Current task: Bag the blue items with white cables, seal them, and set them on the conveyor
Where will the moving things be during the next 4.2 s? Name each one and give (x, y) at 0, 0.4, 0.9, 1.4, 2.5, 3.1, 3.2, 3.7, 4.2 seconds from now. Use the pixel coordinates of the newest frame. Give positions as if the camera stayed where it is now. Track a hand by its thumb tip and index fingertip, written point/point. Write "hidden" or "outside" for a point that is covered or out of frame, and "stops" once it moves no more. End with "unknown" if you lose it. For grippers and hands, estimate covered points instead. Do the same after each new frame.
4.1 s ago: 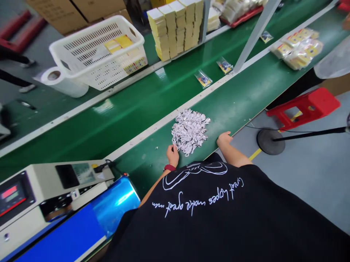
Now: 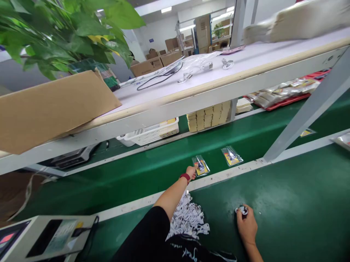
clear bag with blue item and yellow card: (201, 166) (199, 164) (198, 170) (142, 236) outside outside outside outside outside
coiled white cable: (242, 210) (242, 208) (241, 207) (134, 257) outside outside outside outside outside
left hand: (199, 165)/(196, 171) (197, 160)/(198, 164) (203, 165)/(198, 161) (154, 249)/(159, 223) outside outside outside outside unknown
right hand: (239, 209)/(242, 206) (241, 208)/(245, 202) (241, 205)/(246, 201) (158, 237)/(161, 230) outside outside outside outside outside

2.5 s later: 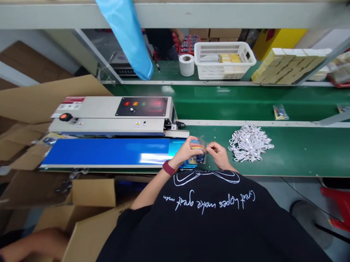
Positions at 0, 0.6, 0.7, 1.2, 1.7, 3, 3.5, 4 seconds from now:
clear bag with blue item and yellow card: (198, 151) (184, 153) (179, 151) (163, 146) (131, 147) (131, 147) hidden hidden
coiled white cable: (195, 148) (179, 153) (175, 150) (157, 145) (125, 147) hidden hidden hidden
left hand: (203, 152)/(197, 141) (177, 144)/(176, 151) (174, 141)/(171, 147) (160, 137)/(157, 143) unknown
right hand: (207, 149)/(208, 151) (196, 146)/(197, 150) (190, 143)/(193, 147) (173, 139)/(175, 143) (166, 149)/(169, 153) (200, 152)/(203, 152) (202, 152)/(205, 152) (228, 162)/(229, 160)

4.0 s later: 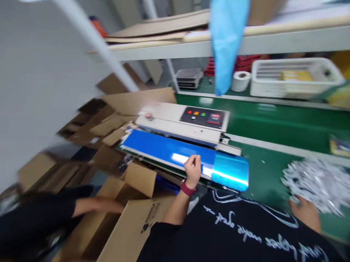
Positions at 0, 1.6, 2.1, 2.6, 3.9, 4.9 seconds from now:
clear bag with blue item and yellow card: (340, 146) (340, 124) (318, 139) (291, 159) (312, 169) (283, 171)
coiled white cable: hidden hidden (330, 196) (301, 190) (304, 165) (277, 166)
left hand: (198, 156)/(201, 160) (333, 122)/(322, 123) (304, 135)/(302, 133) (288, 157)/(287, 151) (307, 170)/(302, 163) (284, 169)/(278, 158)

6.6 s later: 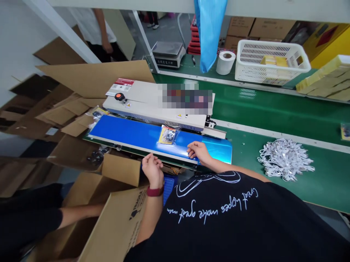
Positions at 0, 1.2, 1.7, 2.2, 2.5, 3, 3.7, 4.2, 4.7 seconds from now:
clear bag with blue item and yellow card: (346, 132) (346, 132) outside outside outside (324, 135) (239, 145) (213, 148) (209, 149)
coiled white cable: hidden hidden hidden hidden outside (331, 134) (230, 146) (207, 149) (204, 149)
left hand: (155, 156)/(152, 155) (296, 132)/(296, 133) unknown
right hand: (188, 145)/(189, 147) (276, 167)/(277, 168) unknown

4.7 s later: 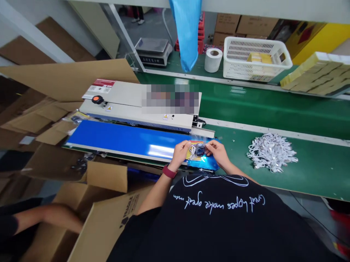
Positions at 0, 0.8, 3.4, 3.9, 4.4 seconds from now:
clear bag with blue item and yellow card: (197, 151) (196, 144) hidden hidden hidden
coiled white cable: (192, 151) (190, 143) hidden hidden hidden
left hand: (191, 142)/(190, 149) (188, 137)/(187, 141) unknown
right hand: (206, 144)/(207, 148) (206, 140)/(206, 145) (223, 145)/(223, 147) (228, 149)/(227, 152) (232, 156)/(232, 158)

